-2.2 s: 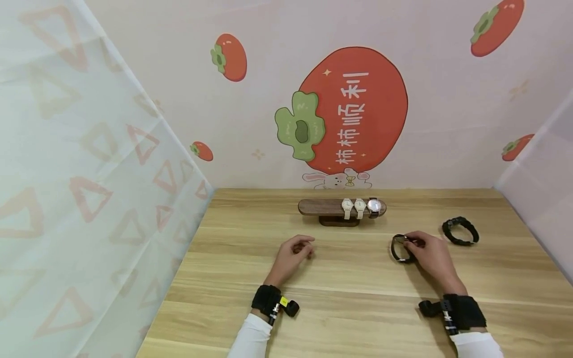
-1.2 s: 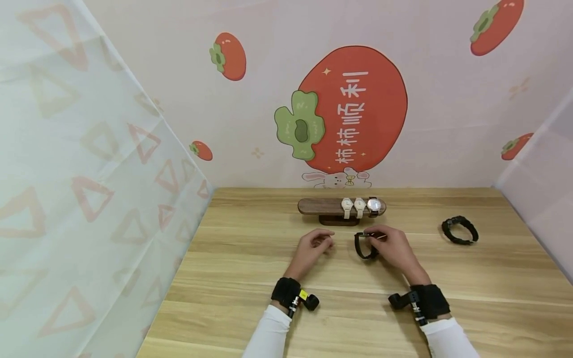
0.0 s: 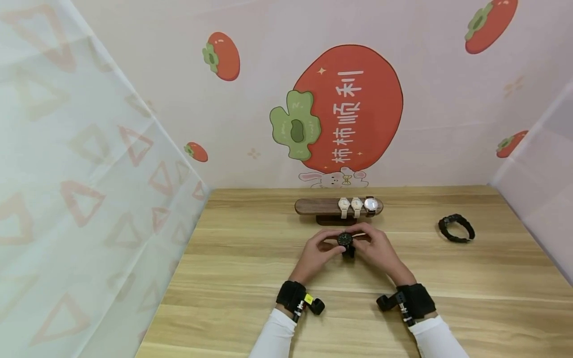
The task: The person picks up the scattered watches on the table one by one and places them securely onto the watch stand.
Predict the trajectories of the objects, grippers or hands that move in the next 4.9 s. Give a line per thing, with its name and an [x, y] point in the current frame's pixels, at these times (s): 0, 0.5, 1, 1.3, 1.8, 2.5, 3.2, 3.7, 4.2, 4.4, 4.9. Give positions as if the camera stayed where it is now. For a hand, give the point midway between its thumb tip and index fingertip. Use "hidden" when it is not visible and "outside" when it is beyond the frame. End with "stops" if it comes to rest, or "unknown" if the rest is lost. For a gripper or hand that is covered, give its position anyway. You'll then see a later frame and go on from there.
slim black watch: [346, 242] [343, 240] [342, 241] [342, 242] [342, 242] [341, 242] [341, 242] [340, 242] [332, 237] [325, 234] [308, 227]
left hand: [340, 241] [338, 239] [339, 240] [340, 242] [340, 242] [339, 242] [338, 242] [338, 242] [329, 237] [323, 235] [305, 227]
right hand: [346, 237] [341, 239] [340, 241] [340, 242] [341, 243] [376, 212] [375, 206] stops

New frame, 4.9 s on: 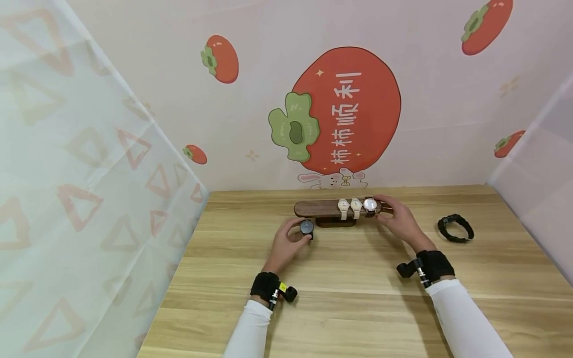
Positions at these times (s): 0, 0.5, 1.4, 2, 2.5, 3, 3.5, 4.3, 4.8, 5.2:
slim black watch: [307, 228] [294, 221] [292, 211] [297, 209] [300, 209] [301, 209] [305, 208] [310, 207] [316, 207] [319, 207]
left hand: [304, 228] [291, 222] [289, 211] [294, 208] [298, 208] [299, 209] [303, 208] [308, 208] [313, 208] [317, 208]

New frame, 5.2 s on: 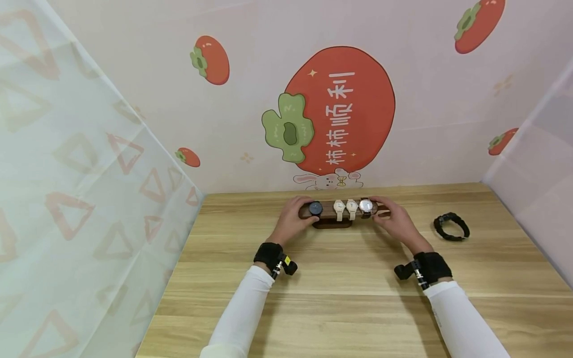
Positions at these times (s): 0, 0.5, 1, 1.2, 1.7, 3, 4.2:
left hand: [312, 210] [317, 209] [320, 209] [321, 209] [322, 209] [303, 212] [288, 243]
right hand: [369, 208] [369, 207] [369, 207] [369, 207] [369, 208] [372, 208] [434, 223]

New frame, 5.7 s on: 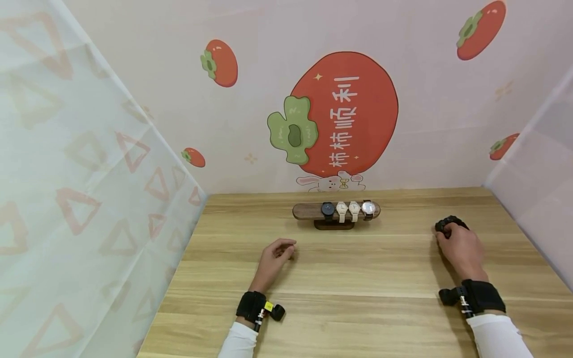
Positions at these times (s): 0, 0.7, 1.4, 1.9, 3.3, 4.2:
chunky black sports watch: [450, 226] [445, 225] [431, 225] [418, 226] [385, 232] [354, 239]
left hand: [291, 246] [293, 248] [295, 249] [299, 251] [325, 244] [335, 239]
right hand: [440, 233] [439, 232] [431, 231] [420, 231] [386, 235] [359, 242]

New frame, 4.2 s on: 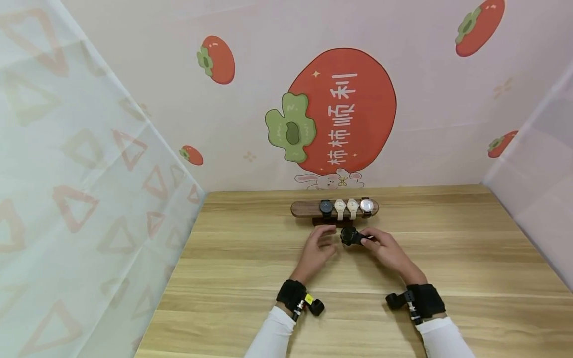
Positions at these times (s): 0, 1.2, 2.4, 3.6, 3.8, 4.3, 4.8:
right hand: [357, 240] [346, 238] [343, 235] [339, 239] [340, 240] [340, 239] [361, 228]

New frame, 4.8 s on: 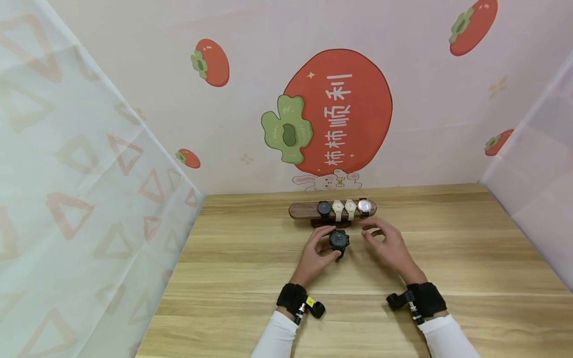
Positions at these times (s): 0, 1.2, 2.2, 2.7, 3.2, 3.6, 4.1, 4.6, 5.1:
chunky black sports watch: [339, 241] [338, 241] [329, 238] [316, 235] [302, 232] [294, 229] [286, 225] [285, 218] [287, 213]
left hand: [335, 241] [334, 241] [325, 239] [312, 235] [299, 231] [290, 228] [283, 224] [281, 217] [282, 212]
right hand: [359, 228] [368, 208] stops

